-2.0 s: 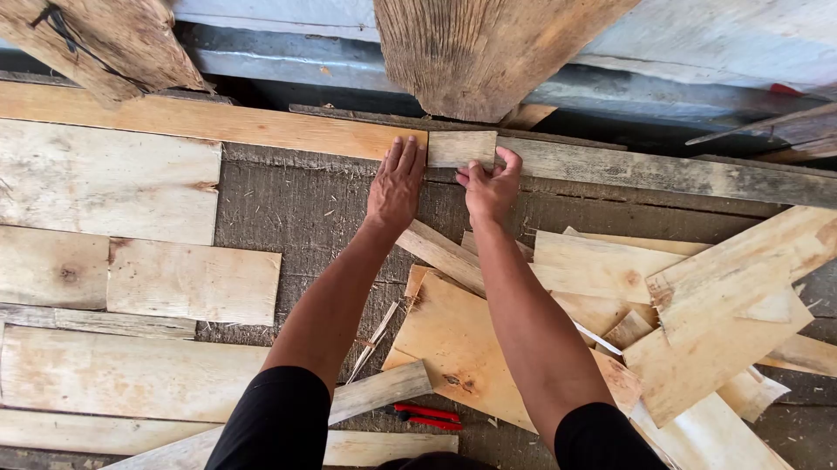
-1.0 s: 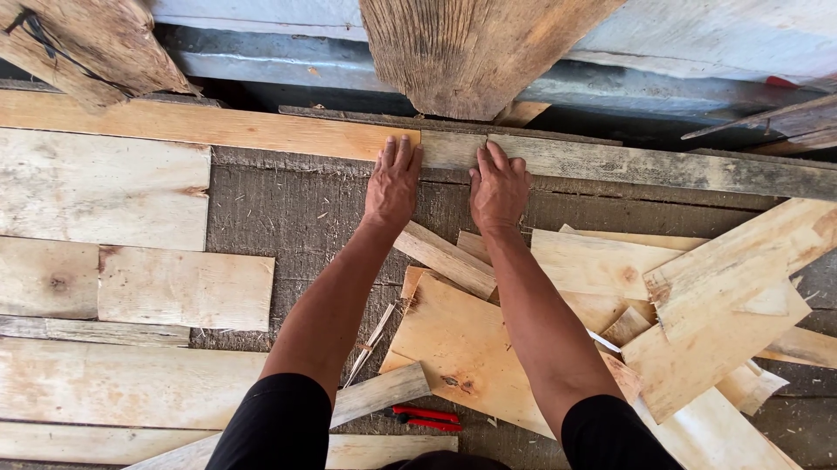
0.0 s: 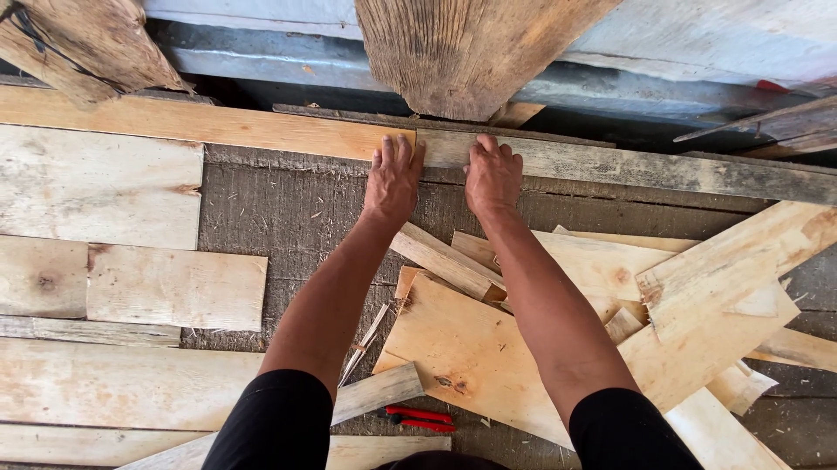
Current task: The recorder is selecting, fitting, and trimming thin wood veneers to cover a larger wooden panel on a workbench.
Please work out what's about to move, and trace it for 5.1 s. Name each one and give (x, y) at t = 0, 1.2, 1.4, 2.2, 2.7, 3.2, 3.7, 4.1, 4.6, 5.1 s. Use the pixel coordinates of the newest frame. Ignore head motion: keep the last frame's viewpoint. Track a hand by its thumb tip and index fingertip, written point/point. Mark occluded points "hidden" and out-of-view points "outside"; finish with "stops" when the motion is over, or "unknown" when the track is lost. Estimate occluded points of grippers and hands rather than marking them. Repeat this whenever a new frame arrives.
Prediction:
small grey veneer piece: (446, 149) (463, 167) stops
long greyish veneer strip: (340, 403) (340, 403) (340, 403) outside outside outside outside (786, 442) outside outside
plain tan veneer sheet: (700, 346) (700, 346) (700, 346) (700, 346) (700, 346) (700, 346) (700, 346) (700, 346) (681, 338) (745, 384)
left hand: (406, 179)/(419, 138) (353, 234)/(331, 199) (267, 354)/(241, 340) (231, 440)/(225, 434) outside (379, 393)/(372, 378) (356, 414)/(346, 399) (346, 421)/(334, 406) (342, 427)/(330, 412) (356, 414)/(346, 399)
right hand: (468, 168)/(476, 149) (487, 378)/(490, 358) (446, 366)/(445, 344) (394, 386)/(355, 369) (478, 452)/(477, 445) (619, 430)/(630, 430) (720, 398)/(726, 396) (705, 384)/(741, 405) (631, 341)/(664, 343) (696, 395)/(702, 390)

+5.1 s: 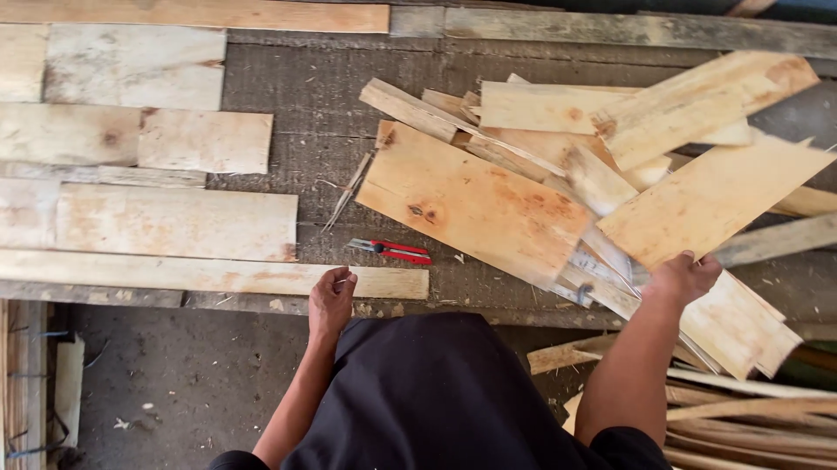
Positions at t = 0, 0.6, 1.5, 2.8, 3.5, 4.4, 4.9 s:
plain tan veneer sheet: (713, 198) (745, 224) (661, 223) (709, 182) (709, 166) (704, 150) (704, 150)
orange veneer sheet with dark knot: (473, 204) (473, 204) (395, 209) (436, 246) (458, 252) (476, 240) (501, 256)
wide pale veneer sheet: (726, 320) (726, 320) (726, 320) (736, 233) (740, 230) (764, 217) (806, 237)
left hand: (353, 275)/(347, 270) (363, 228)/(341, 212) (263, 214)/(265, 217) (295, 245)/(296, 246) (326, 242)/(326, 244) (333, 236)/(335, 238) (363, 223)/(365, 226)
right hand: (687, 250)/(693, 246) (680, 273)/(688, 273) (632, 274)/(640, 270) (675, 219)/(684, 213) (612, 212)/(620, 219) (722, 207)/(721, 201) outside

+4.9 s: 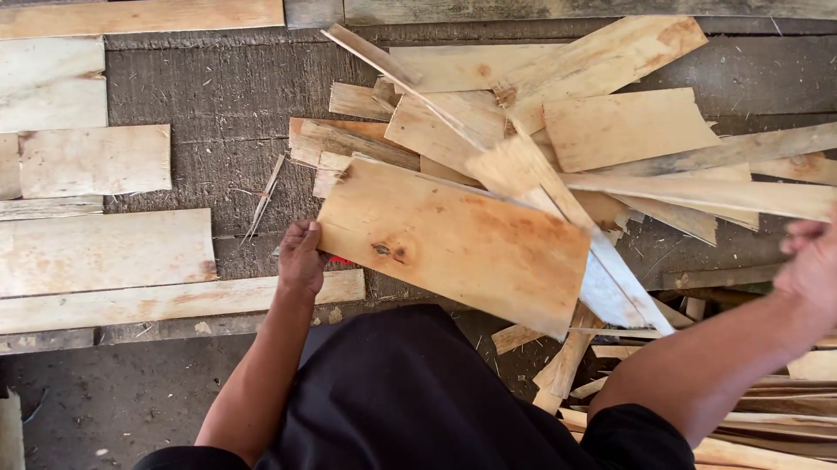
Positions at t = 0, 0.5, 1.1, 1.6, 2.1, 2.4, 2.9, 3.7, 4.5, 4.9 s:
orange veneer sheet with dark knot: (452, 244) (500, 234) (520, 153) stops
wide pale veneer sheet: (726, 196) (736, 86) (475, 139) (398, 150) (351, 146) (294, 124) (231, 76) (235, 76) (219, 70) (244, 88)
left hand: (312, 223)/(315, 226) (363, 217)/(366, 219) (339, 179)/(360, 173) (295, 195)/(293, 185) (264, 203)/(263, 196) (228, 179)/(224, 176) (172, 123)/(171, 124) (179, 116)/(179, 123) (163, 113)/(165, 118) (174, 142)/(178, 143)
right hand: outside/(818, 220) (832, 236)/(799, 234) (571, 199)/(586, 186) (506, 183)/(507, 183) (464, 166)/(467, 164) (406, 141)/(410, 129) (392, 171)/(394, 149) (393, 171)/(393, 157) (393, 173)/(393, 159) (364, 146)/(364, 137)

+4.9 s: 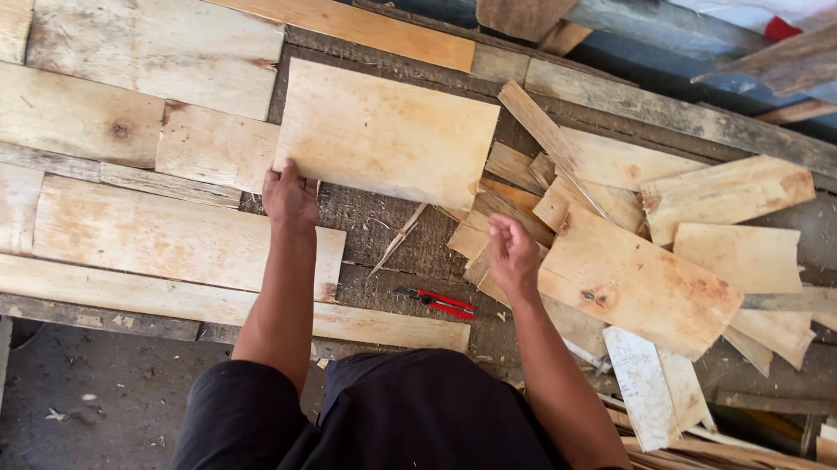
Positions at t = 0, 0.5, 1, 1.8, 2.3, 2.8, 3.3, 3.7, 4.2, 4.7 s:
orange veneer sheet with dark knot: (634, 281) (634, 281) (634, 281) (634, 281) (702, 251) (713, 239) (703, 230) (704, 228) (698, 232) (706, 225)
wide pale veneer sheet: (386, 133) (376, 216) (389, 244) (378, 234) (371, 229) (369, 233) (364, 238) (417, 231) (431, 223) (374, 224)
white veneer piece: (641, 388) (641, 388) (641, 388) (650, 377) (770, 373) (802, 380) (768, 375) stops
whitish veneer sheet with dark marks: (684, 389) (684, 389) (684, 389) (684, 389) (640, 336) stops
left hand: (285, 159)/(287, 159) (298, 239)/(307, 236) (309, 268)/(322, 259) (310, 263)/(322, 252) (305, 265)/(317, 254) (304, 282)/(316, 266) (305, 286)/(316, 269) (349, 263)/(359, 253) (352, 257)/(355, 251) (302, 283)/(304, 272)
right hand: (493, 227)/(493, 218) (475, 266)/(476, 271) (493, 292)/(492, 297) (606, 368)/(642, 332) (686, 331)/(754, 308) (730, 336)/(806, 330) (675, 293)/(723, 282) (643, 310)/(683, 280) (641, 306)/(672, 283) (674, 309)/(686, 293)

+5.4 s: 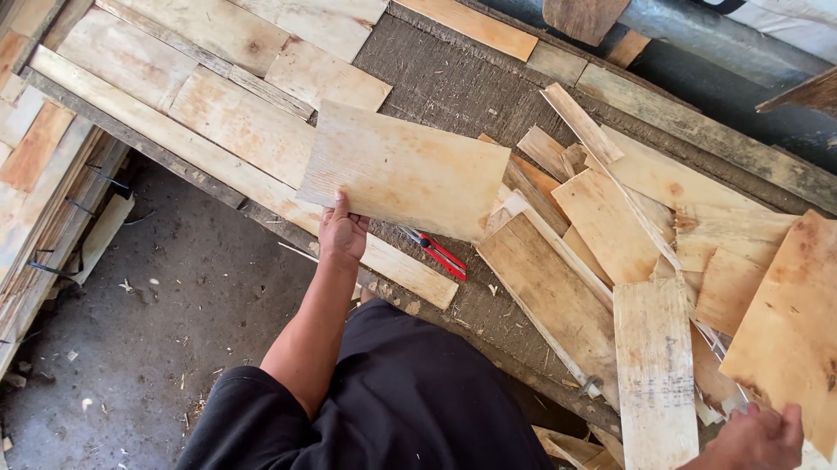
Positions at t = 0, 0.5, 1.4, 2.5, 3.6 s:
orange veneer sheet with dark knot: (795, 326) (653, 234) (473, 117) (575, 258) (557, 212)
wide pale veneer sheet: (405, 170) (360, 135) (294, 147) (334, 130) (313, 135)
thin wood slivers: hidden hidden (295, 80) (295, 80) (362, 124)
left hand: (339, 193)/(343, 188) (289, 148)/(295, 142) (224, 155)/(232, 151) (262, 133)/(274, 130) (245, 138)/(252, 137)

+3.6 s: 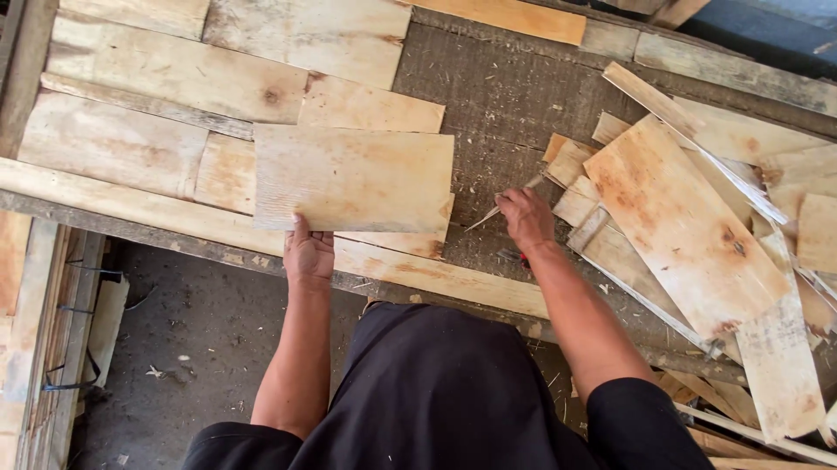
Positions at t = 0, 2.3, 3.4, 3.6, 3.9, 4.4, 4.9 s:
wide pale veneer sheet: (353, 178) (441, 158) (425, 166) (426, 170) stops
thin wood slivers: (504, 205) (733, 240) stops
red utility knife: (524, 258) (524, 258) (530, 256) (551, 239) (524, 192) (509, 171) (509, 170)
left hand: (294, 215)/(297, 208) (478, 104)/(473, 102) (489, 176)/(491, 149) (488, 216)/(500, 173) (480, 224)/(493, 180) stops
right hand: (511, 210)/(498, 199) outside (539, 262)/(541, 254) (539, 244)/(550, 243) (517, 207)/(525, 195) (507, 188)/(520, 158) (504, 189)/(521, 157)

